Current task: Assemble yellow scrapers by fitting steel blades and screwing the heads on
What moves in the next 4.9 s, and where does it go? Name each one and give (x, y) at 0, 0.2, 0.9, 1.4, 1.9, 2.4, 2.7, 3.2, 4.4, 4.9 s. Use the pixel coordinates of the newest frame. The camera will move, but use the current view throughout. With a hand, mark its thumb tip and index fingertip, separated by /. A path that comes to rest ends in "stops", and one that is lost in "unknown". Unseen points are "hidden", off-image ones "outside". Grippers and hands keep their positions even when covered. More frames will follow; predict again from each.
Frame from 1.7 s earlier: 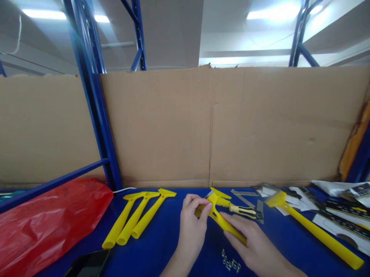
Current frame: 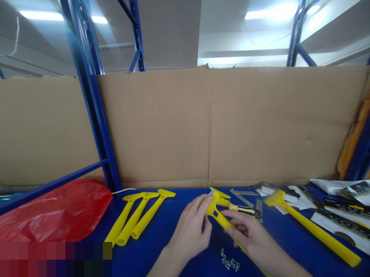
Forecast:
yellow scraper with steel blade: (227, 225) (227, 226) (229, 230) (199, 191) (199, 191) (200, 191) (201, 191) (202, 190) (206, 192) (212, 196)
left hand: (204, 218)/(214, 196) (203, 218)/(214, 198) (198, 213)/(214, 201) (216, 211)/(214, 207) (215, 216)/(215, 208) (215, 217)/(216, 210) (215, 217)/(217, 210) (219, 217)/(218, 210) (223, 218)/(225, 211) (228, 225)/(227, 222)
right hand: (224, 226)/(217, 212) (223, 226)/(216, 213) (225, 221)/(219, 213) (224, 242)/(213, 238) (231, 251)/(220, 254) (231, 253)/(222, 256) (228, 254)/(222, 257) (226, 256)/(223, 258) (225, 223)/(224, 232) (229, 218)/(228, 227)

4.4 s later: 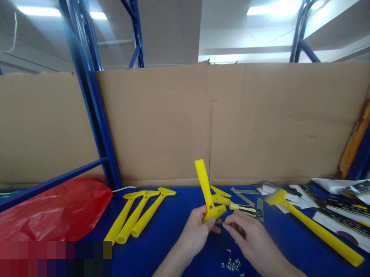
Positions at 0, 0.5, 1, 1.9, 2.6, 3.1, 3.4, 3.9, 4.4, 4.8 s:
yellow scraper with steel blade: (206, 191) (212, 194) (213, 195) (211, 195) (192, 188) (193, 188) (191, 188) (184, 188) (185, 189) (189, 189)
left hand: (224, 217)/(225, 209) (228, 224)/(228, 221) (226, 227)/(228, 222) (227, 225)/(228, 220) (207, 207)/(206, 204) (207, 208)/(207, 204) (206, 207)/(206, 203) (200, 205)/(200, 202) (201, 206)/(201, 203) (202, 207)/(203, 204)
right hand: (226, 222)/(224, 231) (230, 217)/(228, 226) (230, 217)/(230, 224) (228, 219)/(230, 229) (240, 206)/(237, 192) (245, 215)/(236, 204) (242, 207)/(236, 200) (239, 208)/(240, 194) (244, 208)/(248, 206) (244, 208)/(247, 205)

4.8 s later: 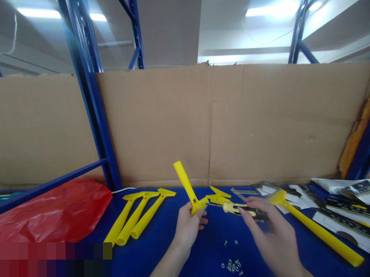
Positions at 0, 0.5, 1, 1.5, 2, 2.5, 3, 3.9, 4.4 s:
right hand: (243, 209)/(247, 206) (243, 209)/(246, 207) (244, 211)/(246, 210) (243, 211)/(246, 209) (239, 213)/(236, 208) (236, 209)/(236, 203) (241, 208)/(239, 210) (245, 206)/(243, 209) (244, 207)/(242, 209)

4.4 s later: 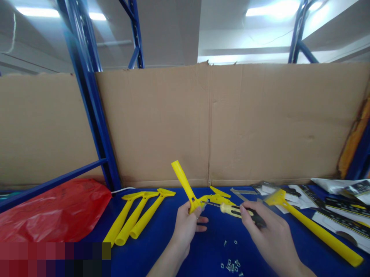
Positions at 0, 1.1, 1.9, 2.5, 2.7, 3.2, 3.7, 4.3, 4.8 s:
right hand: (244, 207)/(242, 210) (241, 213)/(237, 200) (241, 203)/(237, 198) (240, 204)/(238, 201) (241, 211)/(238, 197) (242, 210)/(239, 195) (241, 210)/(239, 196) (240, 208)/(238, 198) (240, 210)/(238, 202)

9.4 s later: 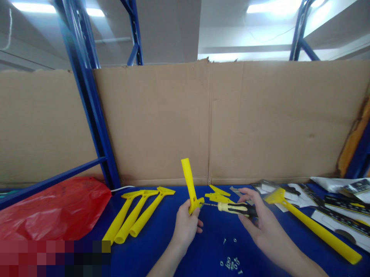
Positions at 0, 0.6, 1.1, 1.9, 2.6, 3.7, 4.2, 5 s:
yellow scraper with steel blade: (191, 186) (191, 186) (192, 186) (183, 184) (189, 179) (208, 184) (222, 208) (268, 200)
yellow and black screwdriver: (232, 208) (232, 208) (232, 208) (230, 211) (231, 204) (223, 218) stops
left hand: (200, 207)/(201, 204) (198, 208)/(201, 204) (202, 206)/(201, 204) (197, 200)/(197, 196) (203, 196)/(201, 195) (202, 194)/(200, 197) (202, 192)/(203, 204) (169, 200)/(168, 196)
right hand: (241, 209)/(238, 191) (241, 208)/(236, 194) (240, 209)/(236, 193) (238, 200)/(235, 210) (240, 200)/(238, 204) (233, 221)/(228, 207) (234, 211)/(228, 197) (273, 210)/(264, 198)

